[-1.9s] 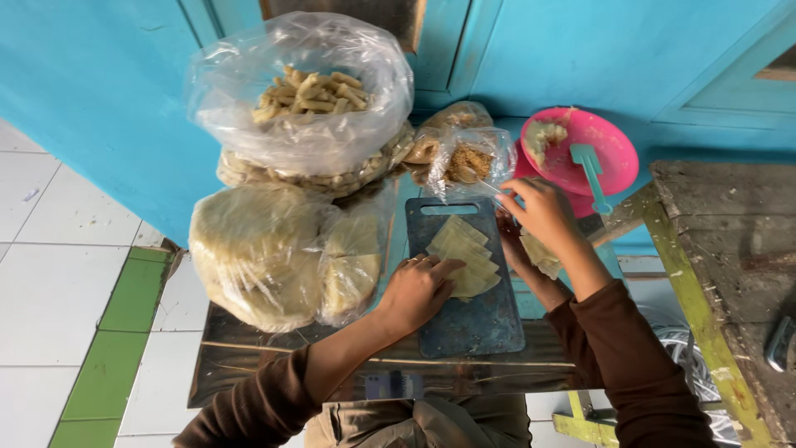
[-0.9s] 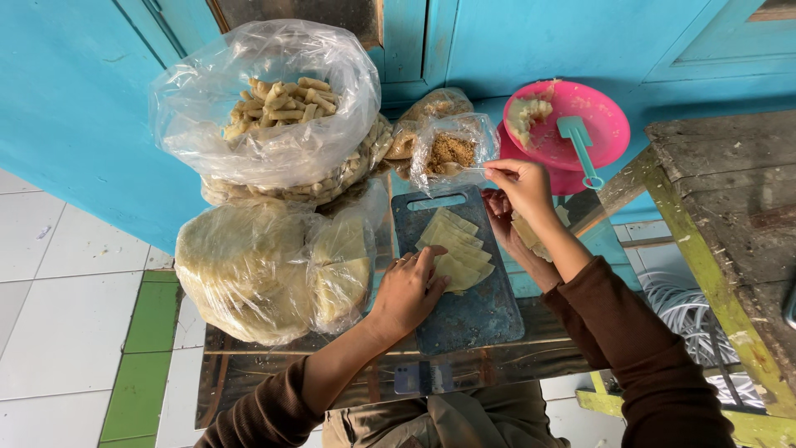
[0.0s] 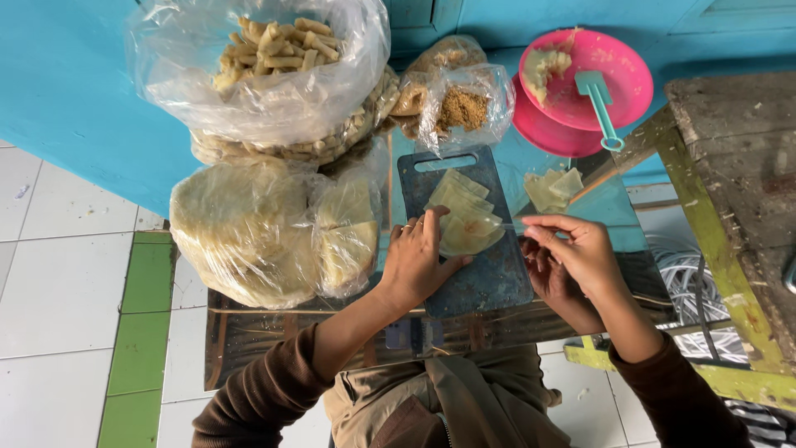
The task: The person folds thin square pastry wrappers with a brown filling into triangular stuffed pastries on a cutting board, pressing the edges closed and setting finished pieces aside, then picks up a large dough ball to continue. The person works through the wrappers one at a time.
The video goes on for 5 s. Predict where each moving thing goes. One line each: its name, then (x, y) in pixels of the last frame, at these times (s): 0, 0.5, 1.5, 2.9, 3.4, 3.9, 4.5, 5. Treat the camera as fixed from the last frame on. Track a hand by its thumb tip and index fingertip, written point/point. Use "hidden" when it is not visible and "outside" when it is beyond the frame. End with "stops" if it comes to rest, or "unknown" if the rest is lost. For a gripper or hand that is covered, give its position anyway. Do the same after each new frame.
clear plastic spoon: (500, 224) (495, 250) (486, 134) stops
thin pale pastry wrapper: (471, 234) (471, 234) (468, 238) (461, 246) stops
left hand: (469, 262)/(445, 212) (468, 263)/(446, 217) (457, 271)/(443, 230) (446, 255)/(447, 249) (452, 257)/(447, 247) (445, 246)/(440, 244) stops
right hand: (534, 232)/(527, 222) (528, 255)/(525, 242) (487, 245)/(496, 233) (464, 265)/(462, 247) (459, 249)/(464, 238) (463, 259)/(464, 243) (465, 242)/(464, 235) (463, 249)/(465, 241)

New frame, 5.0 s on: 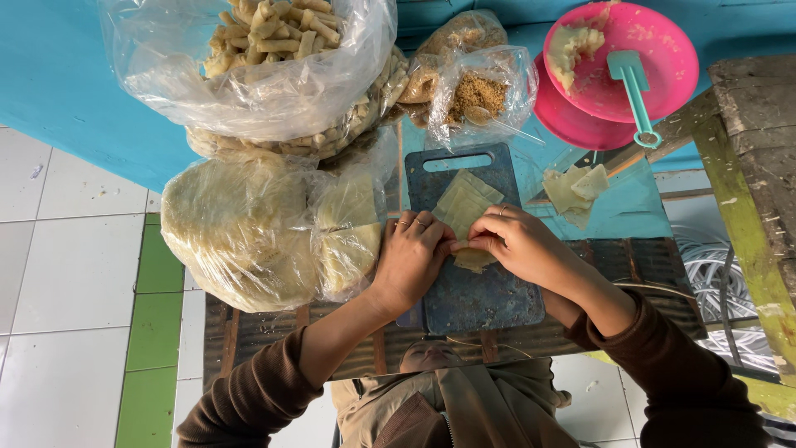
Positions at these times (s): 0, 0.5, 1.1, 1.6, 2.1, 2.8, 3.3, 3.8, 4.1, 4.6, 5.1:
thin pale pastry wrapper: (465, 244) (465, 243) (468, 246) (466, 246) (470, 244) (478, 245) (488, 245) (489, 243) (493, 252) stops
left hand: (458, 243)/(448, 239) (453, 242)/(448, 236) (468, 252)/(450, 243) (463, 256)/(453, 243) (464, 252)/(455, 244) (470, 248)/(461, 242) (483, 253)/(475, 241) (480, 248)/(475, 240) (483, 255)/(480, 249) (486, 249)/(482, 241) (483, 245)/(481, 226)
right hand: (474, 244)/(476, 236) (471, 238)/(473, 232) (473, 250)/(475, 239) (478, 248)/(474, 237) (479, 247)/(479, 231) (489, 247)/(487, 237) (500, 254)/(495, 240) (501, 246)/(498, 235) (506, 259)/(504, 246) (511, 249)/(506, 240) (512, 258)/(504, 244)

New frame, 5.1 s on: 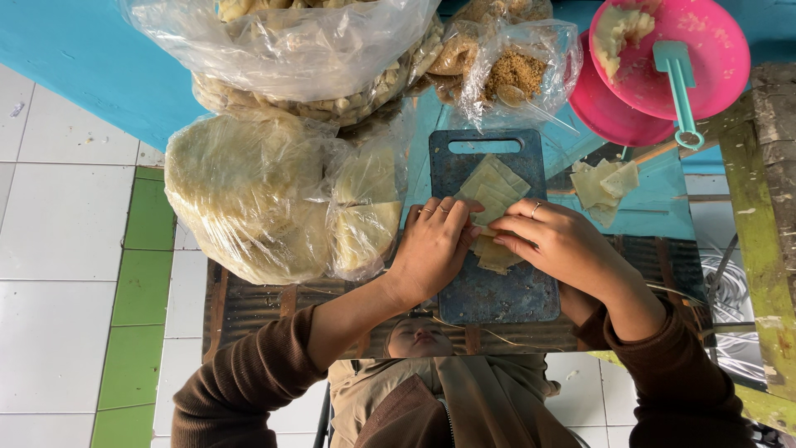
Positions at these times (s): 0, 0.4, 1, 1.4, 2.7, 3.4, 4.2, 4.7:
clear plastic spoon: (532, 107) (532, 107) (532, 107) (532, 107) (524, 98) (514, 101) (526, 97) (512, 109)
thin pale pastry wrapper: (488, 231) (483, 226) (482, 217) outside hidden hidden hidden hidden
left hand: (475, 229)/(476, 209) (474, 232)/(472, 202) (475, 232)/(468, 195) (472, 232)/(467, 201) (467, 234)/(465, 213) (466, 238)/(468, 217) (470, 242)/(470, 223) (475, 247)/(477, 229)
right hand: (502, 244)/(496, 229) (499, 238)/(492, 224) (501, 216)/(498, 206) outside (542, 116)/(545, 103) (530, 116)/(531, 105) (560, 103)/(554, 96) (549, 114)/(541, 110)

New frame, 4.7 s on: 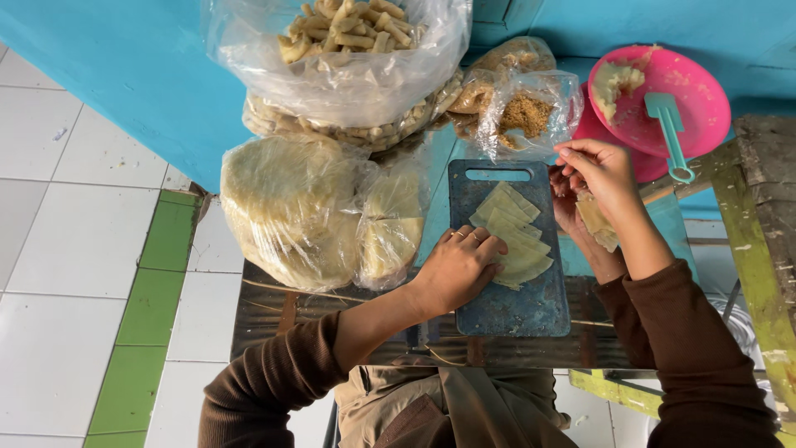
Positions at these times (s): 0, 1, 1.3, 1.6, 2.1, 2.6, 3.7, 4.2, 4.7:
clear plastic spoon: (531, 146) (552, 225) (542, 245) (542, 249) (540, 252) (550, 192) (542, 160) stops
thin pale pastry wrapper: (521, 264) (521, 264) (521, 264) (521, 264) (521, 264) (521, 264) (509, 259) (507, 265) (505, 266)
left hand: (498, 269)/(501, 251) (494, 266)/(500, 241) (497, 284)/(502, 250) (492, 286)/(498, 269) (492, 282)/(494, 271) (482, 286)/(490, 272) (500, 288)/(496, 277) (494, 289)/(485, 276) (495, 297)/(496, 280)
right hand: (565, 152)/(558, 149) (591, 208)/(578, 205) (574, 234)/(562, 227) (576, 237)/(562, 229) (581, 234)/(567, 226) (593, 191)/(584, 180) (536, 274)/(547, 263) (533, 281)/(546, 271) (528, 284)/(532, 270)

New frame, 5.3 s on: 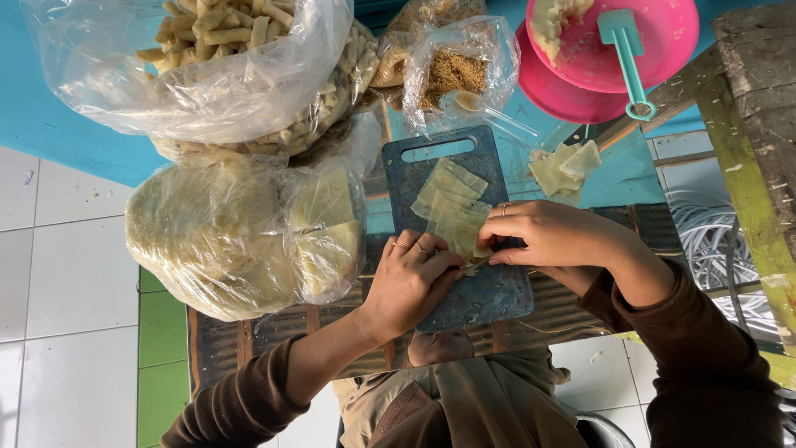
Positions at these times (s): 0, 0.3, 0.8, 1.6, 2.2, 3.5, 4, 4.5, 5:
left hand: (458, 274)/(460, 261) (454, 266)/(453, 257) (452, 259)/(449, 253) (463, 270)/(452, 254) (455, 263)/(452, 251) (451, 263)/(448, 255) (447, 253)/(443, 241) (451, 257)/(445, 245) (442, 237)/(433, 232)
right hand: (495, 266)/(489, 246) (494, 267)/(484, 246) (481, 254)/(482, 244) (489, 256)/(482, 241) (500, 255)/(471, 244) (488, 261)/(481, 244) (475, 248)/(479, 233) (477, 249)/(472, 235) (471, 237)/(470, 227)

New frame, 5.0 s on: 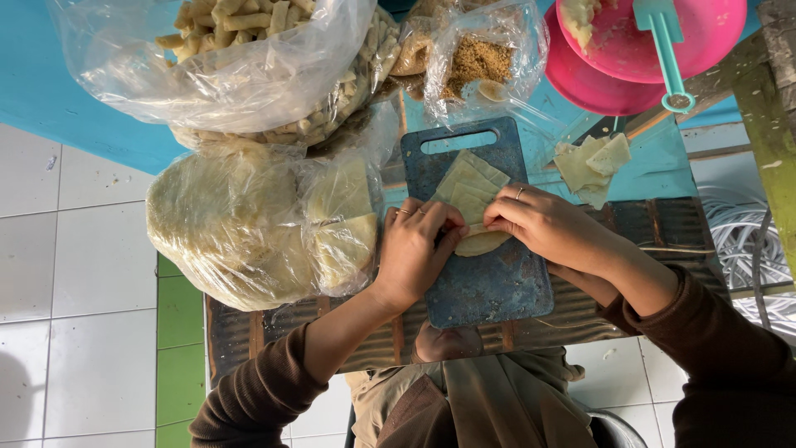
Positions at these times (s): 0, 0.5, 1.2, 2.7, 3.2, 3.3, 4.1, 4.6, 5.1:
thin pale pastry wrapper: (476, 229) (476, 223) (475, 215) (484, 214) (488, 215) (489, 214) (483, 221) (487, 211) hidden
left hand: (463, 231)/(454, 226) (462, 231)/(456, 223) (471, 241)/(458, 216) (478, 243)/(465, 215) (480, 245)/(466, 219) (480, 245)/(466, 219) (476, 238)/(470, 213) (479, 236)/(466, 206) (466, 223)/(459, 213)
right hand: (493, 231)/(492, 221) (494, 224)/(491, 215) (503, 218)/(487, 204) (508, 217)/(497, 203) (510, 217)/(498, 202) (511, 213)/(499, 198) (507, 219)/(496, 208) (509, 212)/(505, 202) outside

